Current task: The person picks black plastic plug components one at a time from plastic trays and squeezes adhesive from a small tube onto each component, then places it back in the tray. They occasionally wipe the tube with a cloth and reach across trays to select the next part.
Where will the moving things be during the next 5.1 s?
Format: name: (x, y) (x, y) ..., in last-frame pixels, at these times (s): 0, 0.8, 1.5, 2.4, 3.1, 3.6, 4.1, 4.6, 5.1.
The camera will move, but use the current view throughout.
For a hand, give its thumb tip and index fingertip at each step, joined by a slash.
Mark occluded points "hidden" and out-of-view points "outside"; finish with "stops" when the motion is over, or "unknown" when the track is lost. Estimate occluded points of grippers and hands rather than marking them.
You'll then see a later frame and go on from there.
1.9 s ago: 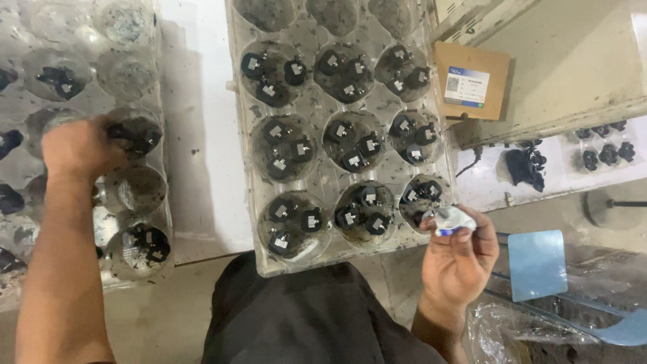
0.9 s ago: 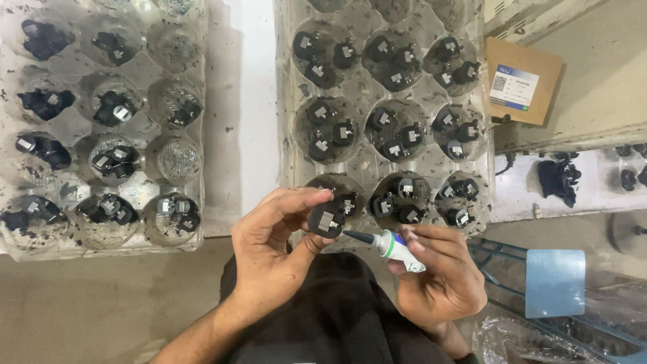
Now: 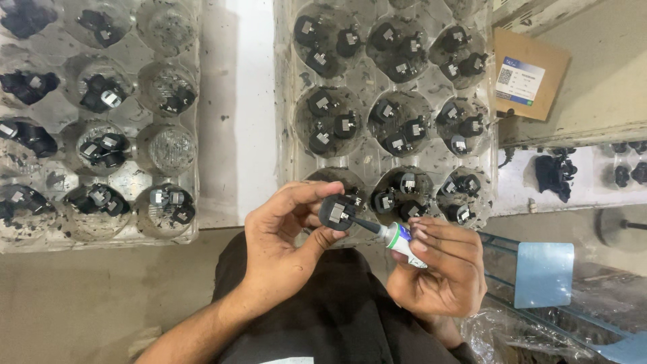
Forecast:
white adhesive tube with black nozzle: (400, 241) (424, 214) (405, 218) (407, 217) (494, 216) (493, 199) (497, 181) (463, 192) (427, 204)
black plastic plug component: (338, 212) (348, 205) (357, 207) (358, 205) outside hidden hidden hidden outside
left hand: (340, 228)/(337, 186) (347, 218)/(356, 184) (351, 213)/(366, 191) (345, 211)/(372, 193) (313, 18)/outside unknown
right hand: (403, 235)/(420, 239) (422, 221)/(449, 215) (396, 227)/(419, 232) (404, 219)/(423, 229) (503, 224)/(521, 221) (498, 206)/(519, 201) (498, 189)/(522, 183) (460, 199)/(484, 201) (422, 209)/(451, 216)

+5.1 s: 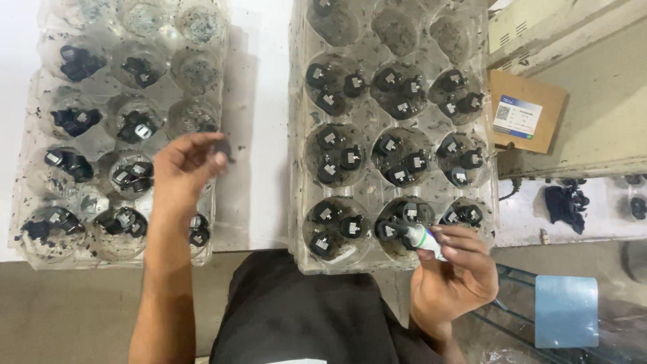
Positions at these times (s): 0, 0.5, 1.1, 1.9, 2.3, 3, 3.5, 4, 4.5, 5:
white adhesive tube with black nozzle: (424, 239) (400, 265) (405, 267) (401, 262) (418, 272) (403, 272) (401, 264) (419, 229) (439, 245) (444, 235)
black plastic plug component: (221, 151) (336, 238) (348, 239) (352, 241) (358, 252) (359, 258) (354, 252) (318, 220) (325, 41) (351, 26)
left hand: (225, 161)/(219, 141) (343, 250)/(333, 216) (351, 255)/(349, 217) (356, 260)/(357, 219) (354, 269)/(369, 233) (354, 272)/(365, 240) (346, 263)/(366, 236) (324, 234)/(321, 199) (323, 63)/(324, 28) (344, 35)/(358, 9)
right hand: (419, 244)/(447, 251) (398, 271)/(424, 281) (403, 269)/(424, 284) (397, 270)/(425, 276) (409, 288)/(444, 290) (399, 272)/(425, 281) (400, 261)/(423, 265) (439, 233)/(422, 215) (461, 248)/(453, 230) (465, 238)/(460, 223)

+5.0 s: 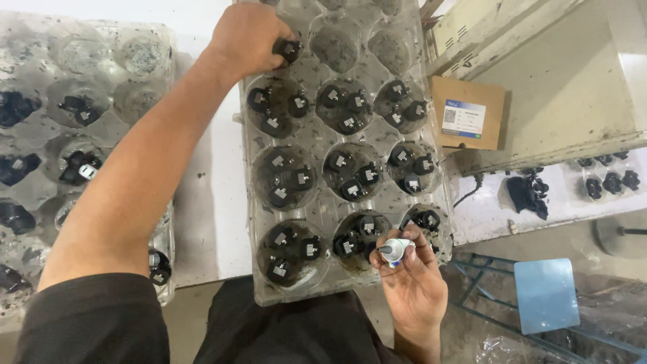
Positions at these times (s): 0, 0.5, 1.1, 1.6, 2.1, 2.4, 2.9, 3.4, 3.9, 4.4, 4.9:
white adhesive tube with black nozzle: (393, 250) (403, 241) (379, 255) (382, 252) (324, 290) (326, 289) (318, 283) (314, 273) (317, 262) (316, 253) (320, 256)
black plastic plug component: hidden hidden hidden (176, 198) (242, 271) (256, 265) (266, 261) (262, 251) (278, 253) (279, 251) (274, 252)
left hand: (280, 59)/(289, 33) (108, 40)/(95, 36) (162, 163)/(149, 157) (177, 216)/(152, 201) (252, 283)/(238, 251) (268, 278)/(254, 244) (275, 274)/(266, 238) (273, 267)/(261, 227) (277, 269)/(281, 231) (279, 267)/(290, 234) (264, 263)/(284, 232)
right hand: (413, 251)/(408, 236) (419, 243)/(415, 231) (394, 255)/(392, 241) (387, 267)/(397, 250) (318, 293)/(350, 288) (322, 291)/(347, 289) (325, 275)/(332, 283) (322, 266)/(328, 274) (309, 266)/(336, 258) (311, 254)/(337, 253) (315, 254)/(336, 252)

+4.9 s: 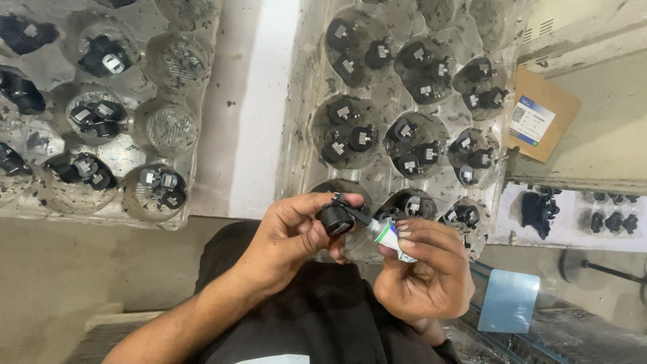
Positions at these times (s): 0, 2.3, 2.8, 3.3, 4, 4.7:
white adhesive tube with black nozzle: (389, 237) (480, 203) (434, 207) (448, 198) (552, 230) (598, 295)
black plastic plug component: (336, 218) outside outside outside outside hidden
black plastic plug component: hidden hidden hidden hidden (449, 216) (546, 273)
left hand: (326, 227)/(348, 200) outside unknown
right hand: (382, 233)/(410, 237) (481, 206)/(500, 215) (438, 214)/(455, 211) (455, 204)/(462, 199) (554, 238)/(567, 230) (593, 293)/(619, 298)

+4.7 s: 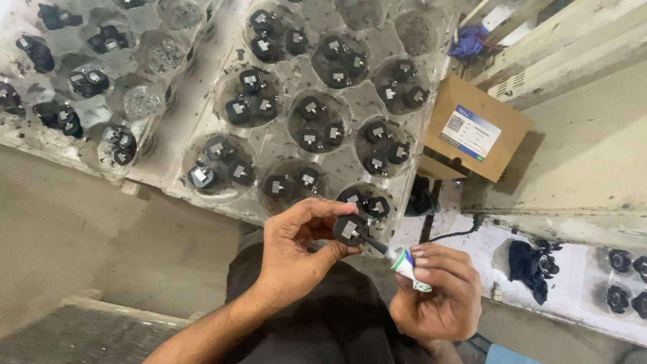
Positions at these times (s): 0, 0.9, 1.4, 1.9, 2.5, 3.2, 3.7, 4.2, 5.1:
white adhesive tube with black nozzle: (403, 264) (412, 268) (429, 262) (425, 256) (430, 256) (449, 261) (346, 231) (232, 147) (163, 116)
black plastic plug component: (350, 230) (358, 232) (368, 239) (382, 242) (381, 242) (333, 0) outside outside outside
left hand: (352, 245)/(351, 210) (363, 250)/(360, 213) (370, 257)/(368, 216) (380, 257)/(387, 224) (374, 253)/(386, 227) (336, 19)/outside outside outside outside
right hand: (401, 262)/(424, 269) (415, 260)/(428, 271) (425, 263)/(450, 265) (420, 253)/(445, 261) (427, 250)/(450, 257) (443, 262)/(467, 271) (341, 233)/(363, 238) (226, 148)/(245, 154) (165, 127)/(175, 112)

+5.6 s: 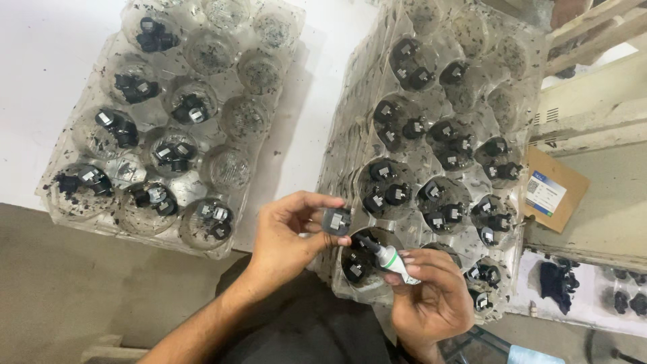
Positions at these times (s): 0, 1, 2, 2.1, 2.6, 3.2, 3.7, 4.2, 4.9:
white adhesive tube with black nozzle: (394, 262) (400, 269) (411, 275) (410, 276) (424, 277) (502, 331) (549, 320) (535, 277) (447, 262)
black plastic plug component: (337, 221) (350, 237) (367, 256) (364, 255) (358, 238) (453, 95) (466, 101) (475, 99) (475, 99)
left hand: (344, 236)/(341, 203) (358, 254)/(363, 217) (366, 270)/(382, 237) (364, 268)/(381, 239) (363, 246)/(376, 218) (457, 114)/(473, 89) (478, 114)/(497, 95) (231, 42)/(219, 31) (208, 99)/(184, 92)
right hand: (388, 266)/(415, 264) (403, 264)/(419, 275) (409, 270)/(432, 282) (407, 270)/(431, 280) (421, 279)/(444, 281) (494, 329)/(521, 344) (541, 321)/(568, 329) (528, 280)/(554, 288) (445, 265)/(468, 268)

